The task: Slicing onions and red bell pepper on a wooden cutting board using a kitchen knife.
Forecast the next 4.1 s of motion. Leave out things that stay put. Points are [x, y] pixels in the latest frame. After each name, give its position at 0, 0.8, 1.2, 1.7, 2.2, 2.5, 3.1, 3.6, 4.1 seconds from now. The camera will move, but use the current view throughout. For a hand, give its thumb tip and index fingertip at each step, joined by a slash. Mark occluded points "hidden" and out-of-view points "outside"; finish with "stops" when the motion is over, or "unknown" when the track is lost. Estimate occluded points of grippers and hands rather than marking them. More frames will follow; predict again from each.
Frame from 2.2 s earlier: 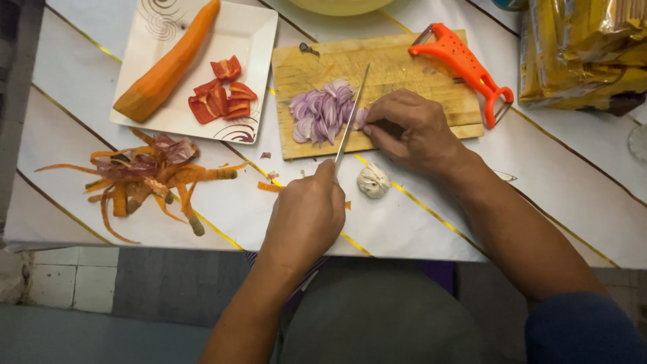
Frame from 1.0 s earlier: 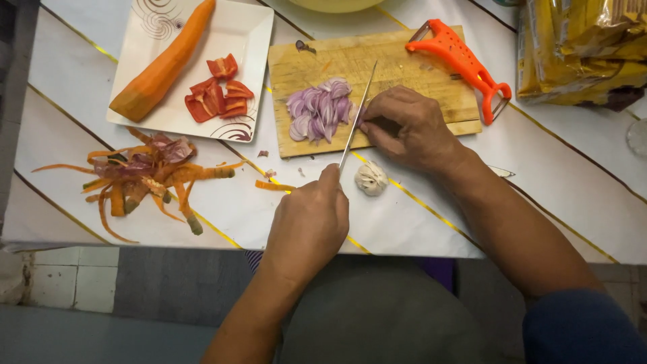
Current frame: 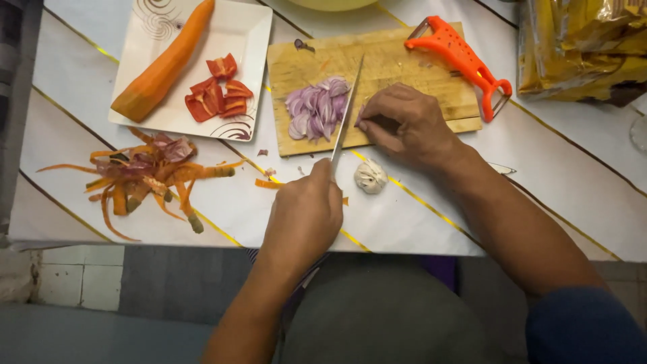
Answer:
left hand: [325, 183]/[327, 171] [330, 176]/[330, 172] [329, 183]/[332, 175] [328, 184]/[329, 181] [327, 183]/[332, 172] [332, 185]/[333, 175] [326, 180]/[329, 175] [322, 183]/[326, 178] [316, 173]/[321, 173]

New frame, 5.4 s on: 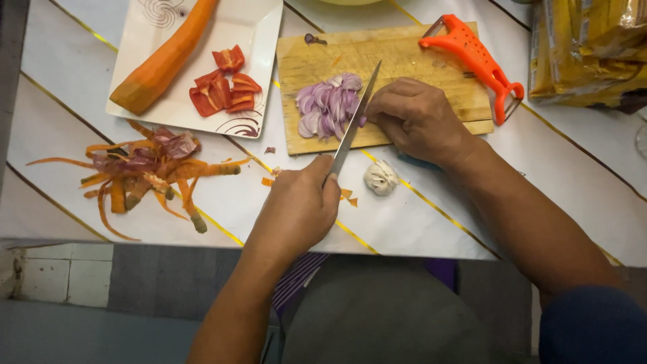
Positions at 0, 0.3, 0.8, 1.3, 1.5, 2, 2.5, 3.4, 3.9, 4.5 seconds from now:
left hand: [326, 178]/[332, 167] [323, 174]/[329, 168] [328, 172]/[330, 171] [327, 175]/[330, 178] [329, 172]/[331, 170] [328, 177]/[331, 179] [327, 176]/[330, 178] [327, 176]/[331, 173] [331, 176]/[336, 180] [335, 176]/[338, 181]

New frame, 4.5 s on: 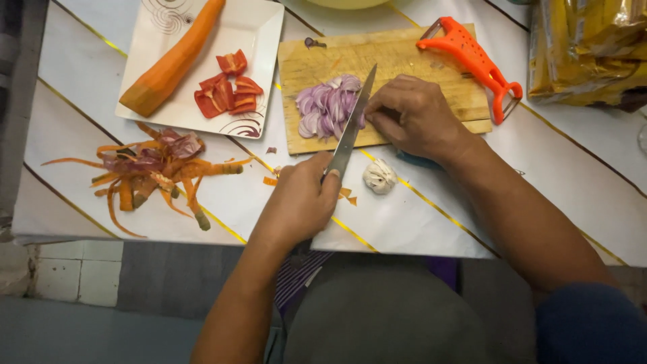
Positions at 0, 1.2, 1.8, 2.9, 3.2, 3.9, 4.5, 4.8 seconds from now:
large black-handled kitchen knife: [350, 133] [344, 155] [338, 154] [342, 159] [345, 157] [356, 159] [353, 157] [346, 161]
left hand: [332, 172]/[335, 177] [339, 199]/[324, 177] [333, 203]/[317, 173] [335, 200]/[319, 170] [338, 200]/[322, 171] [347, 201]/[330, 173] [345, 200]/[329, 174] [341, 201]/[326, 176]
right hand: [369, 113]/[367, 112] [379, 101]/[357, 105] [404, 205]/[411, 183] unknown

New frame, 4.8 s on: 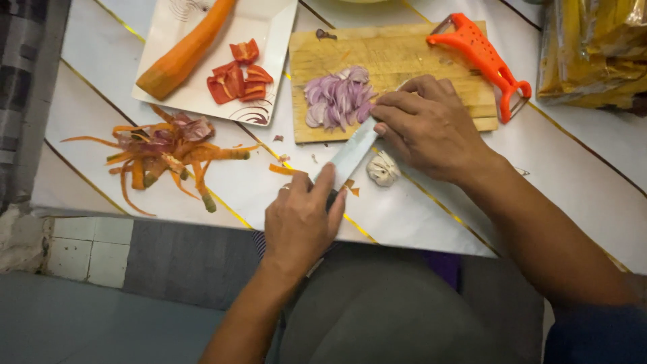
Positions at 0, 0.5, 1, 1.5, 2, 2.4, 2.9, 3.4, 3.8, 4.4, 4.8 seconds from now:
pile of sliced red onion: [338, 99] [338, 99] [338, 99] [336, 102] [336, 102] [335, 101] [334, 102] [321, 102] [302, 97] [261, 89] [268, 89]
square white plate: [217, 51] [217, 51] [217, 51] [213, 52] [202, 85] [201, 105] [209, 114] [206, 118] [203, 117] [200, 118] [206, 116]
left hand: [343, 192]/[330, 166] [354, 189]/[340, 157] [246, 127]/[218, 104] [229, 112]/[220, 99] [216, 145]/[207, 135] [226, 169]/[215, 160] [245, 177]/[229, 161] [250, 181]/[235, 164] stops
right hand: [374, 128]/[373, 112] [380, 122]/[376, 98] [360, 136]/[366, 75] [345, 135]/[350, 71] [346, 134]/[354, 69] [346, 134]/[350, 68] [336, 139]/[333, 70] [317, 130]/[313, 75] [297, 120]/[291, 71] [262, 122]/[243, 64] [355, 137]/[350, 78]

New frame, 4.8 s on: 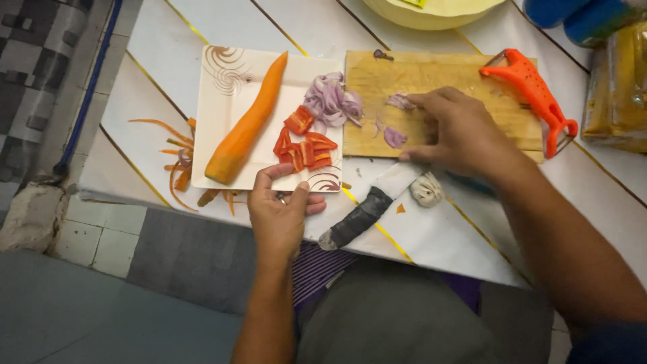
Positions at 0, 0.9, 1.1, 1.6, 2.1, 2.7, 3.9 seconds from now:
pile of sliced red onion: [331, 99] [315, 100] [307, 101] [311, 98] [311, 99] [308, 99] [312, 96]
right hand: [407, 154]/[409, 97] [331, 123]/[323, 90] [330, 121]/[314, 84] [346, 88]/[332, 66] [344, 72]/[317, 53] [319, 127]/[309, 82] [334, 86]/[315, 69]

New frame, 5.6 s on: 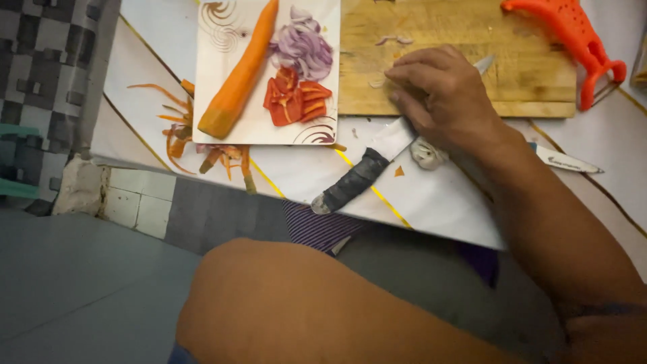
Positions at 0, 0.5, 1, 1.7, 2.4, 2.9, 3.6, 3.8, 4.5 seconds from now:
large black-handled kitchen knife: [390, 142] [390, 142] [390, 142] [390, 142] [390, 142] [396, 143] [342, 134] [327, 135] [351, 121]
right hand: [389, 90]/[388, 75] [392, 87]/[390, 72] [398, 87]/[396, 73] [458, 40]/[454, 16] [384, 105]/[398, 14] [426, 37]/[422, 8] [477, 42]/[484, 9] [468, 61]/[480, 19] [403, 76]/[412, 11]

